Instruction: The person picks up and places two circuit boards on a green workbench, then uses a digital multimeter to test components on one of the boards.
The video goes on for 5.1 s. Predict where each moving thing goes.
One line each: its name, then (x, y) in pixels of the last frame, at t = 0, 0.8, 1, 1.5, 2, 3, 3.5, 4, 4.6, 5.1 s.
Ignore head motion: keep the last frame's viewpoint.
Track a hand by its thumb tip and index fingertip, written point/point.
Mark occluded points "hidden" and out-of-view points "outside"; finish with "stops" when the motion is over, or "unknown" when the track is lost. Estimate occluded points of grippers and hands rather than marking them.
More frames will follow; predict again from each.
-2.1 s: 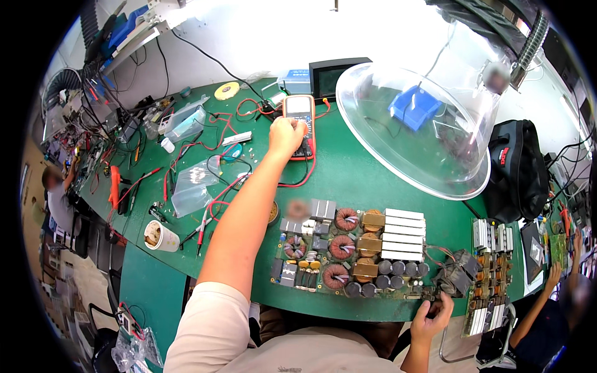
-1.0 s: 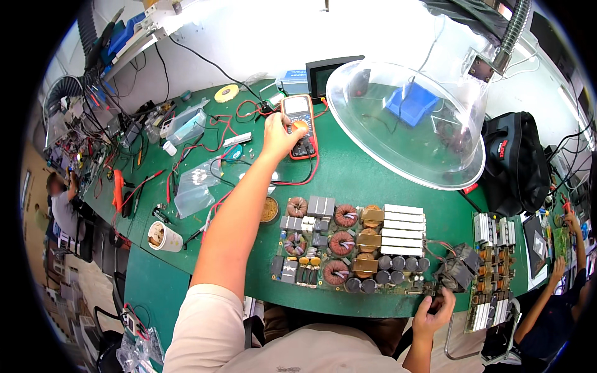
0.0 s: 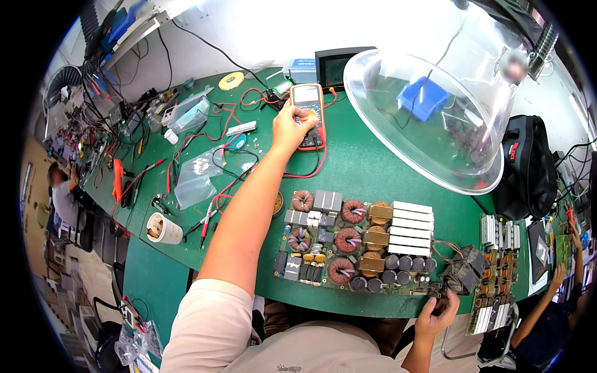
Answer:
red multimeter test probe: (205, 227) (203, 218) (200, 217) (130, 165) (245, 189) (274, 260) (273, 267) (272, 271) (272, 272) (274, 279)
black multimeter test probe: (196, 227) (196, 227) (192, 226) (138, 165) (328, 171) (391, 270) (343, 272) (339, 271) stops
left hand: (314, 121)/(302, 118) (208, 217)/(199, 210) (208, 215)/(202, 214) (158, 119)/(169, 122) (195, 235)/(221, 144) (283, 249)/(286, 238) (285, 270)/(281, 260) (287, 276)/(282, 267) (288, 279)/(283, 268) (295, 281)/(289, 275)
right hand: (435, 299)/(449, 290) (427, 324)/(449, 299) (410, 326)/(434, 297) (388, 307)/(397, 294) (339, 344)/(353, 305) (391, 266)/(394, 262) (331, 271)/(335, 267) (323, 270)/(330, 267) stops

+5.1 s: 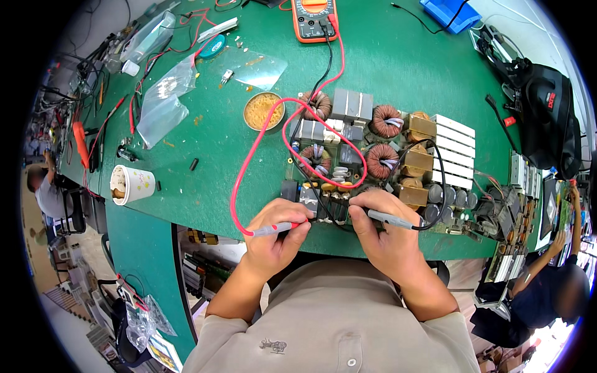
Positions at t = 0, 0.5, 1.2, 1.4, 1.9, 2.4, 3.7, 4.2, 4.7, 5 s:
red multimeter test probe: (284, 227) (287, 219) (286, 221) (278, 220) (278, 218) (273, 220) (260, 207) (259, 201) stops
black multimeter test probe: (378, 215) (377, 212) (375, 216) (386, 209) (405, 202) (415, 195) (420, 191) (415, 188) (427, 201) (416, 192)
left hand: (310, 222)/(302, 216) (311, 218)/(302, 214) (310, 218)/(303, 212) (302, 219)/(297, 213) (300, 217)/(295, 211) (297, 218)/(290, 210) (276, 213)/(274, 201) (273, 206)/(275, 195) stops
right hand: (351, 210)/(358, 202) (349, 209)/(356, 201) (351, 211)/(357, 202) (362, 207)/(365, 199) (402, 203)/(392, 191) (422, 198)/(405, 184) (435, 185)/(418, 181) (429, 185)/(414, 176) (427, 190)/(420, 178) (409, 196)/(419, 168)

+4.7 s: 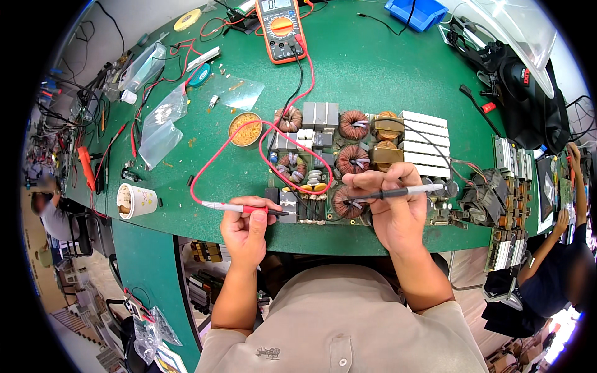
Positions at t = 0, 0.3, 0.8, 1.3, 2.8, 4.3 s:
red multimeter test probe: (246, 209) (244, 210) (249, 210) (270, 206) (305, 225) (308, 253)
black multimeter test probe: (396, 192) (386, 185) (388, 182) (390, 187) (408, 218) (412, 215)
left hand: (260, 211)/(260, 201) (260, 213)/(259, 202) (262, 213)/(257, 200) (286, 207)/(275, 195) (292, 233)/(302, 213) (358, 253)/(359, 218)
right hand: (394, 181)/(387, 171) (381, 190)/(386, 163) (378, 190)/(381, 171) (394, 189)/(390, 176) (333, 247)/(336, 226) (436, 205)/(398, 204)

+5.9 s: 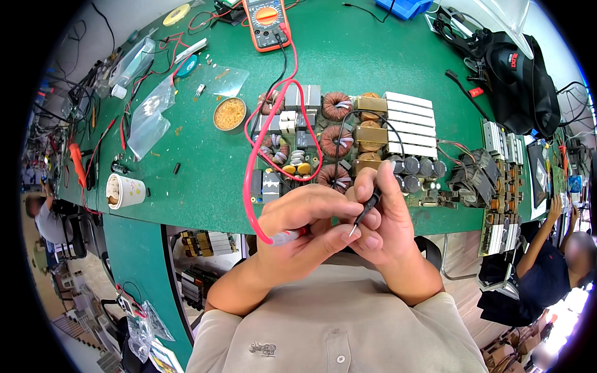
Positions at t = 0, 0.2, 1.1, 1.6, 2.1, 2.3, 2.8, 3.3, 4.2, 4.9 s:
red multimeter test probe: (295, 234) (296, 234) (294, 230) (275, 225) (275, 220) (272, 212) (237, 175) (269, 194) (285, 197) (288, 197)
black multimeter test probe: (369, 204) (371, 207) (368, 201) (378, 196) (375, 192) (379, 188) (381, 177) (354, 212) (370, 200) (375, 193)
left hand: (349, 231)/(351, 209) (355, 233)/(357, 212) (348, 224)/(340, 209) (322, 219)/(321, 204) (316, 210)/(313, 197) (314, 201)/(309, 189) (214, 161)/(247, 152) (244, 190)/(278, 178) (269, 204)/(303, 190) (272, 204)/(304, 189)
right hand: (394, 161)/(366, 192) (393, 162)/(369, 195) (394, 165)/(362, 192) (397, 179)/(360, 192) (381, 178)/(351, 191) (378, 178)/(349, 185) (381, 173)/(363, 165) (323, 216)/(316, 194) (325, 200)/(337, 181) (329, 199)/(346, 183)

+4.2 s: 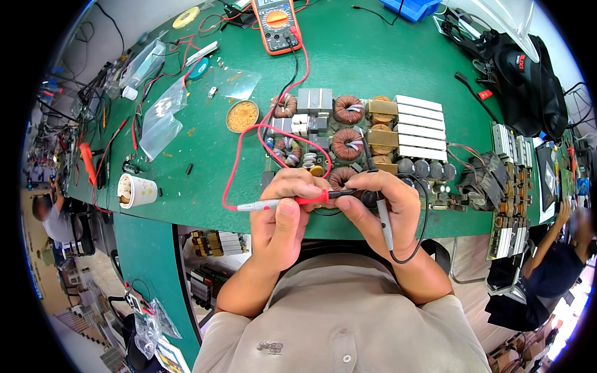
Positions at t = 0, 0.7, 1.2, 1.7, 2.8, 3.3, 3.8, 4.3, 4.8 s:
red multimeter test probe: (298, 200) (301, 199) (300, 200) (301, 192) (307, 196) (293, 190) (303, 206) (268, 188) (249, 182)
black multimeter test probe: (381, 203) (386, 196) (377, 198) (377, 197) (385, 197) (380, 204) (370, 209) (396, 196) (371, 185)
left hand: (282, 206)/(315, 192) (285, 206)/(316, 192) (274, 197)/(313, 194) (272, 189)/(314, 183) (284, 190)/(323, 189) (317, 196)/(328, 183) (339, 211)/(340, 196) (268, 195)/(289, 179) (243, 179)/(262, 163)
right hand: (337, 202)/(349, 184) (341, 202)/(357, 186) (354, 207)/(344, 197) (351, 203)/(343, 188) (356, 209)/(353, 190) (395, 199)/(382, 191) (388, 193)/(368, 198) (410, 194)/(387, 180) (349, 188)/(346, 180)

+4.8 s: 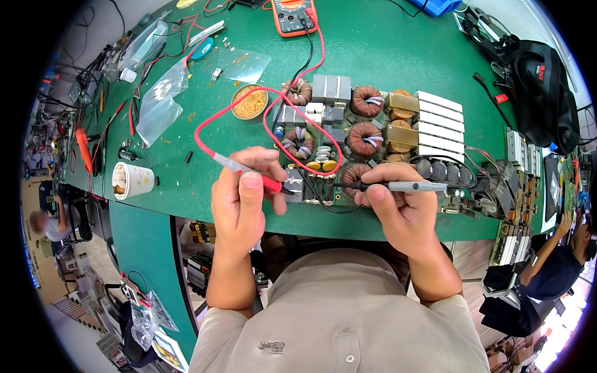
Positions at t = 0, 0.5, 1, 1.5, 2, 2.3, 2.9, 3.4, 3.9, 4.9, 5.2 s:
red multimeter test probe: (257, 177) (259, 194) (262, 210) (284, 236) (302, 253) (311, 262) (315, 245) (305, 228) (300, 228) (282, 238) (299, 251)
black multimeter test probe: (390, 186) (350, 173) (337, 169) (340, 164) (337, 160) (335, 160) (329, 155) (325, 163) (329, 158) (345, 165) (340, 164)
left hand: (250, 175)/(272, 155) (263, 195)/(280, 182) (272, 211)/(284, 194) (299, 223)/(298, 210) (311, 232)/(313, 221) (314, 240)/(318, 229) (312, 229)/(317, 216) (313, 222)/(312, 211) (311, 218)/(310, 209) (305, 221)/(298, 212) (315, 226)/(315, 219)
right hand: (366, 188)/(363, 179) (326, 177)/(331, 172) (318, 177)/(324, 171) (320, 173)/(325, 168) (317, 173)/(324, 166) (318, 172)/(324, 165) (315, 168)/(321, 165) (313, 174)/(321, 170) (316, 167)/(323, 163) (326, 176)/(332, 170) (321, 177)/(334, 171)

